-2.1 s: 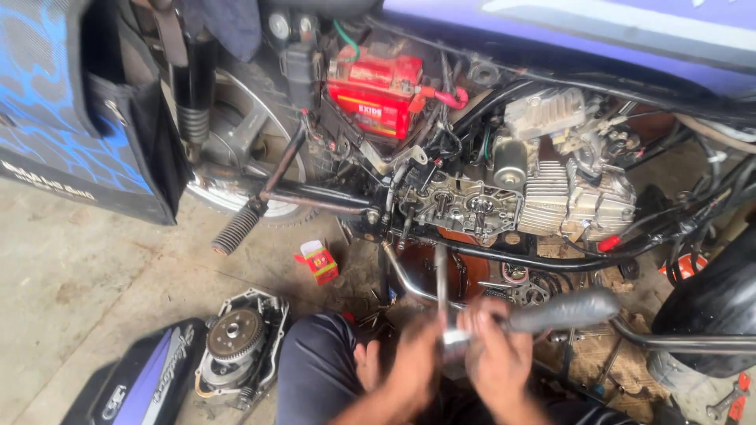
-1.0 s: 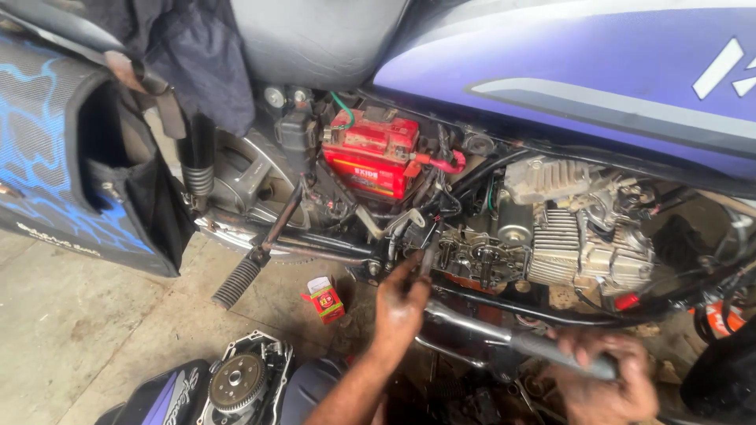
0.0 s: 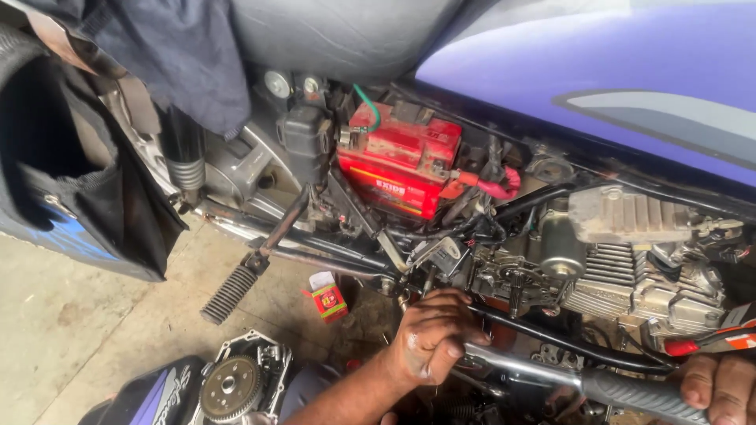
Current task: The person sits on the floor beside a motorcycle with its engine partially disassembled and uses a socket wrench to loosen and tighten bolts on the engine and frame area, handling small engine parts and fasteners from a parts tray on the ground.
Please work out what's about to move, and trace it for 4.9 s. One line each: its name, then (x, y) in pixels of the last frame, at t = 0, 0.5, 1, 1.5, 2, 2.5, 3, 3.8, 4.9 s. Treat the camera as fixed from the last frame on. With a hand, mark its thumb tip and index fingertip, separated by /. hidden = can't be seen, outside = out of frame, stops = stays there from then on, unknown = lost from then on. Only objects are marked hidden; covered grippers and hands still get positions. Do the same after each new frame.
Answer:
ratchet socket wrench with grey grip: (567, 380) (487, 322) (559, 392) (468, 339) (445, 323) (451, 304) (412, 303) (514, 382) (422, 289)
left hand: (463, 349)/(479, 345) (444, 358)/(472, 326) (480, 392)/(473, 339) (432, 349)/(460, 335) (415, 324)/(448, 308) (417, 311)/(445, 309) (421, 313)/(434, 318) (446, 266)/(460, 281) (453, 254)/(468, 260)
right hand: outside (495, 240)/(498, 254) (515, 376)/(505, 351) (426, 338)/(427, 290) (460, 335)/(459, 293) (426, 329)/(435, 283) (414, 334)/(431, 293) (427, 346)/(433, 321) (434, 339)/(453, 326)

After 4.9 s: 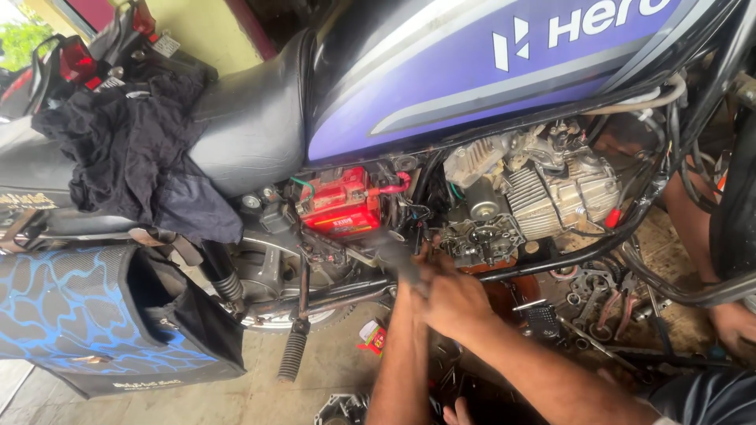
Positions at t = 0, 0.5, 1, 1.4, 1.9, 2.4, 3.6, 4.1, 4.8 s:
ratchet socket wrench with grey grip: (409, 272) (430, 267) (496, 285) (408, 284) (399, 255) (505, 261) (462, 306) (473, 297) (463, 320)
parts tray of bolts and fasteners: hidden hidden hidden hidden hidden outside outside (740, 334) (679, 321)
left hand: (423, 241)/(437, 239) (421, 238)/(438, 236) (418, 236)/(430, 239) (417, 237)/(430, 234) (430, 231)/(443, 229) (426, 221)/(441, 225) (405, 229)/(422, 234) (407, 222)/(425, 227) (393, 243)/(412, 246)
right hand: (420, 290)/(431, 278) (421, 281)/(420, 265) (454, 283)/(454, 276) (411, 294)/(400, 283) (417, 272)/(408, 262) (475, 259)/(479, 252) outside outside/(736, 353) outside

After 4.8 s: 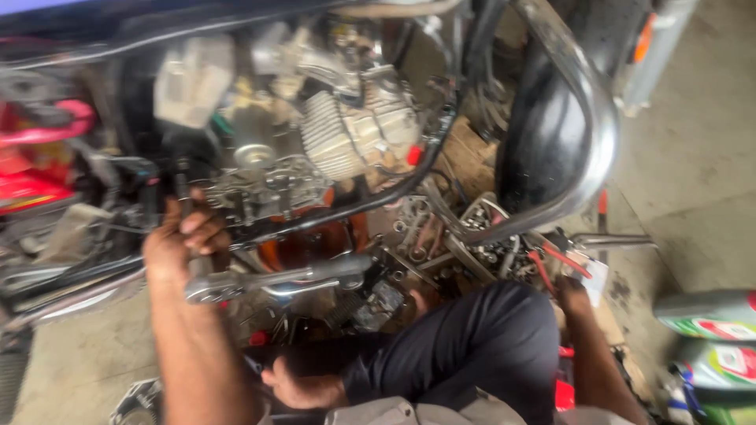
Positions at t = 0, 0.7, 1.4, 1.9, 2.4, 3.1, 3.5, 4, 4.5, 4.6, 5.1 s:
ratchet socket wrench with grey grip: (278, 279) (285, 284) (298, 273) (305, 275) (244, 251) (158, 293) (308, 250) (316, 258) (106, 318) (130, 299) (196, 225)
parts tray of bolts and fasteners: (496, 236) (459, 223) (483, 223) stops
left hand: (169, 196)/(195, 198) (175, 204)/(203, 202) (196, 198)/(219, 196) (206, 197)/(227, 195) (219, 207)/(240, 203) (212, 203)/(230, 202) (211, 204)/(237, 197) (216, 207)/(232, 198) (207, 208)/(222, 210) (212, 207)/(224, 222) (204, 207)/(221, 206)
right hand: (558, 279)/(554, 281) (509, 262)/(498, 257) (540, 253)/(538, 255) (350, 311)/(327, 312) (210, 298)/(224, 273) (165, 320)/(173, 299) (244, 285)/(243, 270) (263, 274)/(261, 272) (140, 335)/(144, 314) (149, 330)/(152, 315) (184, 274)/(188, 256)

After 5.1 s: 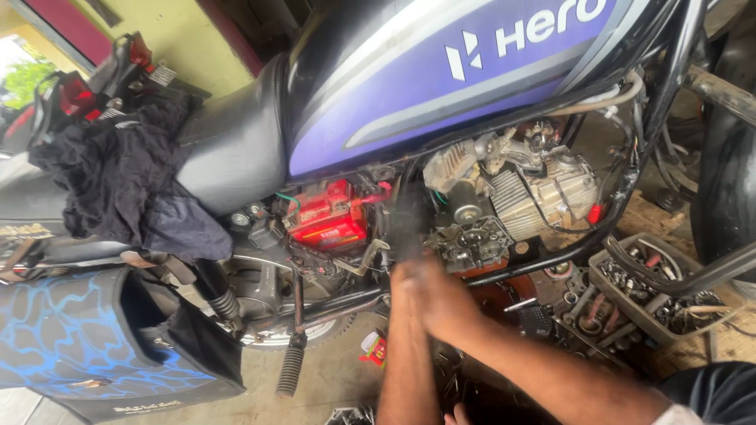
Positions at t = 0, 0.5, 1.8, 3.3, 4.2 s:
ratchet socket wrench with grey grip: (410, 254) (497, 285) (373, 300) (382, 293) (485, 271)
right hand: (415, 279)/(416, 268) (470, 285)/(467, 285) (398, 312)/(398, 306) (384, 309)/(390, 299) (454, 281)/(451, 280)

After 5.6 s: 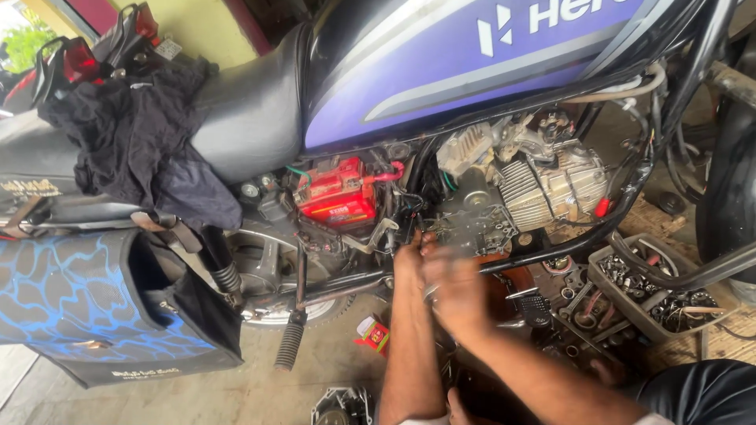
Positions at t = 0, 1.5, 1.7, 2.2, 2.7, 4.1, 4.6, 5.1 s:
ratchet socket wrench with grey grip: (455, 260) (431, 250) (494, 259) (584, 382) (639, 407) (504, 262) (499, 263) (498, 279)
left hand: (418, 228)/(427, 239) (423, 222)/(434, 233) (425, 225)/(430, 231) (438, 374)/(459, 364) (473, 324)/(477, 323) (433, 251)/(445, 249) (419, 250)/(432, 247) (440, 255)/(428, 232)
right hand: (433, 266)/(434, 261) (422, 274)/(424, 266) (471, 263)/(468, 256) (570, 372)/(559, 363) (621, 396)/(609, 382) (503, 249)/(493, 257) (484, 259)/(474, 261) (577, 258)/(543, 263)

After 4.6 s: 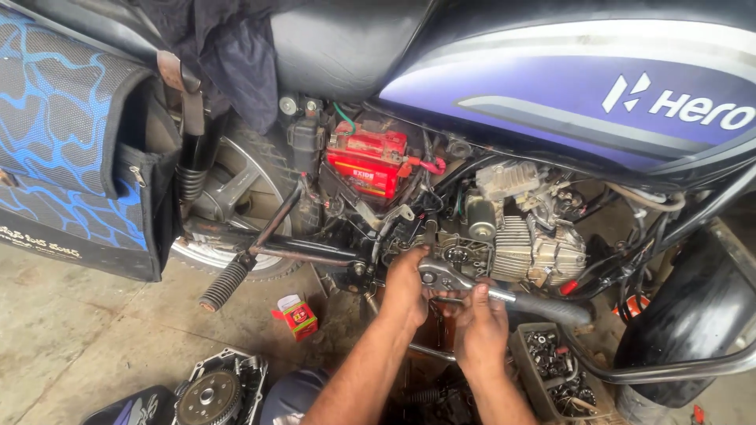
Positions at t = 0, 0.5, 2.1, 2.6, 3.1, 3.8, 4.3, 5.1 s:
ratchet socket wrench with grey grip: (496, 293) (478, 308) (501, 305) (515, 264) (510, 254) (507, 297) (426, 244) (400, 241)
left hand: (424, 248)/(435, 251) (435, 262)/(428, 237) (470, 264)/(468, 252) (486, 272)/(479, 253) (466, 268)/(466, 248) (445, 283)/(452, 267) (447, 267)/(438, 265) (435, 260)/(435, 251)
right hand: (485, 283)/(471, 281) (557, 318)/(527, 310) (583, 303)/(569, 313) unknown

